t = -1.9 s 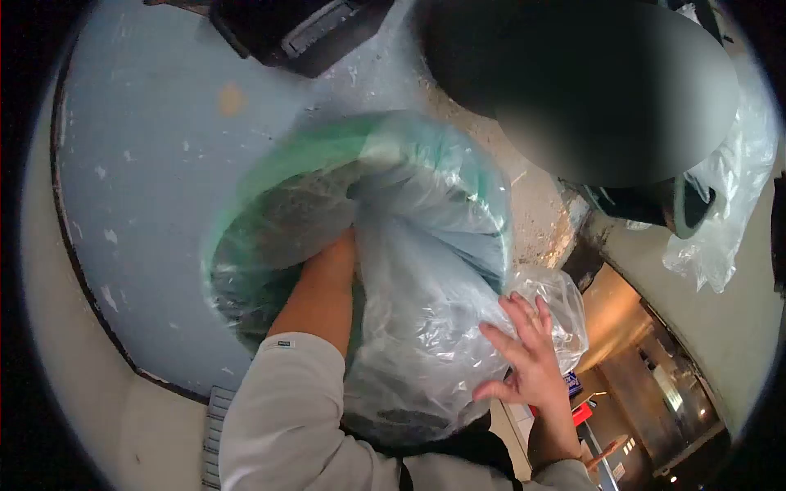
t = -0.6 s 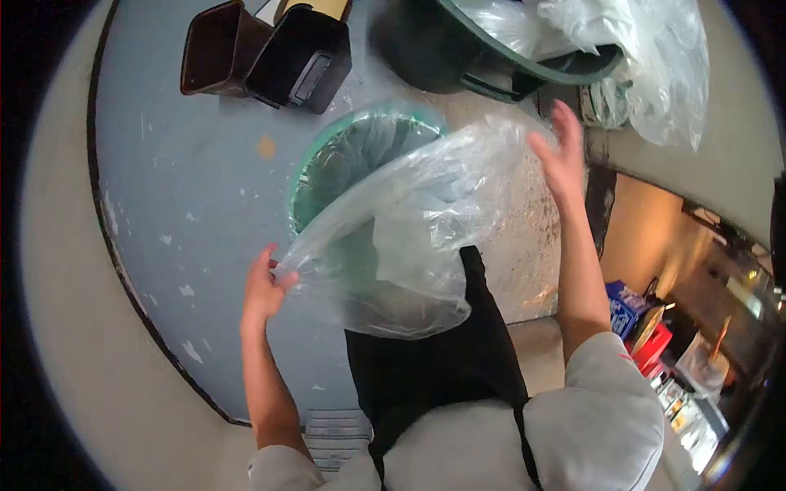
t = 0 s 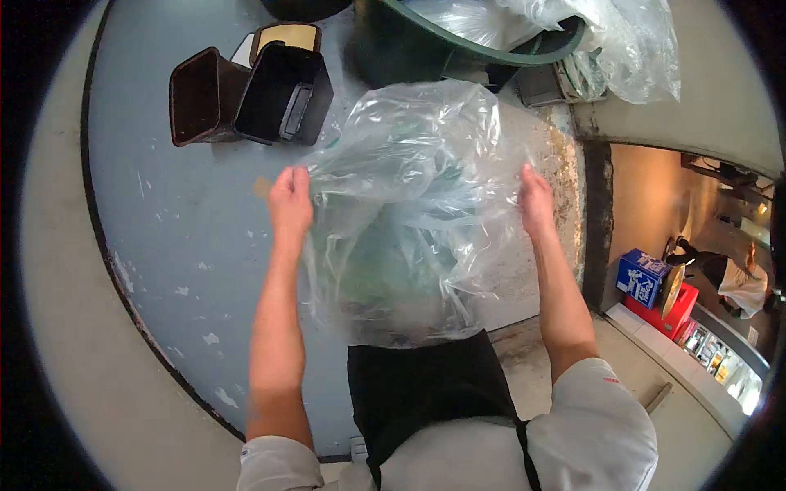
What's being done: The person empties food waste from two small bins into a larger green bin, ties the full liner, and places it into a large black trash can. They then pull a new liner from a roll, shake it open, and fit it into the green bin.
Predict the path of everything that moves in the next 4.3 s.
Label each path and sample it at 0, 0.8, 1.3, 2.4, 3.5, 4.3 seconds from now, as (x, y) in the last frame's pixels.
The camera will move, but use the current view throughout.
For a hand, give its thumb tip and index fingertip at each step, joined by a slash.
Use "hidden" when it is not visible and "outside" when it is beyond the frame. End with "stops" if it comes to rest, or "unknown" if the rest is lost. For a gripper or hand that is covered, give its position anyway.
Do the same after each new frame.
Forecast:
clear plastic bin liner: (411, 209) (405, 229) (394, 223) (388, 178) (436, 240) (418, 245)
left hand: (302, 169)/(304, 178) (289, 274)/(309, 273) (287, 245)/(296, 233) (294, 169)/(305, 168) (379, 193)/(389, 190) (347, 184)/(346, 188)
right hand: (525, 167)/(515, 169) (526, 238)/(505, 244) (540, 209)/(520, 212) (488, 155)/(465, 151) (510, 175)/(478, 170) (504, 165)/(490, 160)

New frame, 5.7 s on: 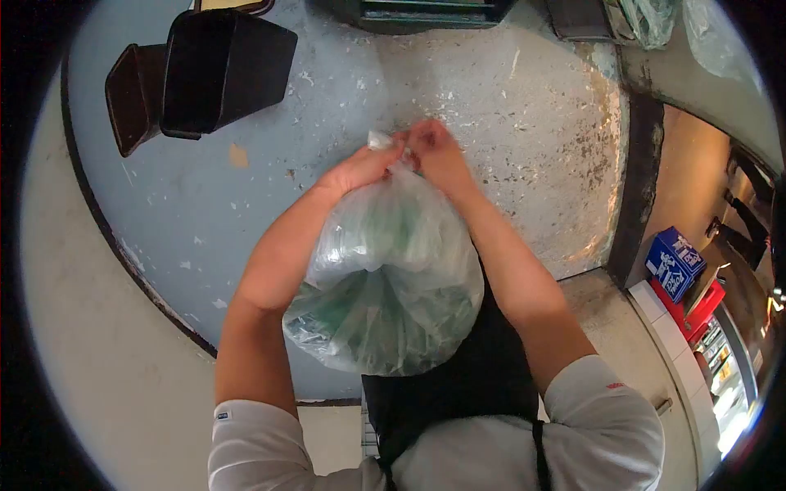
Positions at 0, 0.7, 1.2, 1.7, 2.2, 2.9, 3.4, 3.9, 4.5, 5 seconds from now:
clear plastic bin liner: (384, 270) (385, 268) (380, 270) (383, 268) (376, 267) (380, 282) (378, 283) (379, 285) (389, 292) (377, 284)
left hand: (404, 146)/(412, 141) (398, 146)/(401, 130) (389, 169)/(397, 151) (382, 167)/(380, 157) (354, 186)/(343, 187) (408, 192)/(391, 192) (403, 202)/(401, 198) (392, 192)/(388, 194) (395, 194)/(390, 189) (384, 191)/(373, 190)
right hand: (408, 135)/(411, 132) (394, 159)/(392, 160) (383, 189)/(387, 178) (401, 157)/(392, 154) (410, 191)/(412, 190) (413, 199)/(416, 201) (407, 184)/(406, 193) (401, 199)/(400, 200) (393, 198)/(392, 195) (393, 198)/(397, 201)

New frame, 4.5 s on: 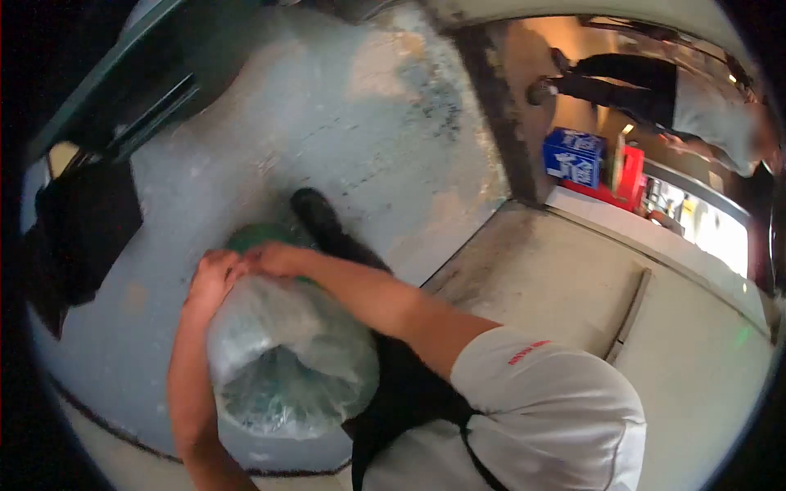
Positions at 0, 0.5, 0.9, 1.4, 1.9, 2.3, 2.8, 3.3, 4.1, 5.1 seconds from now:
clear plastic bin liner: (289, 351) (278, 349) (272, 348) (267, 353) (265, 380) (289, 376) (296, 361) (281, 331) (290, 362) (284, 349)
round green bin: (287, 344) (287, 344) (287, 344) (273, 354) (271, 398) (297, 404) (313, 396) (298, 373) (318, 413) (308, 395)
left hand: (240, 267)/(234, 266) (233, 269)/(225, 273) (208, 287)/(207, 292) (269, 424)/(254, 411) (245, 428)/(229, 411) (256, 426)/(228, 406) (284, 422)/(261, 409) (265, 393)/(264, 380) (269, 412)/(269, 391) (264, 404)/(261, 389)
right hand: (244, 271)/(247, 266) (248, 268)/(255, 268) (289, 254)/(293, 253) (423, 267)/(409, 274) (414, 397)/(403, 389) (434, 402)/(425, 401) (471, 392)/(458, 398) (392, 449)/(392, 445) (374, 448)/(377, 448) (398, 456)/(397, 458)

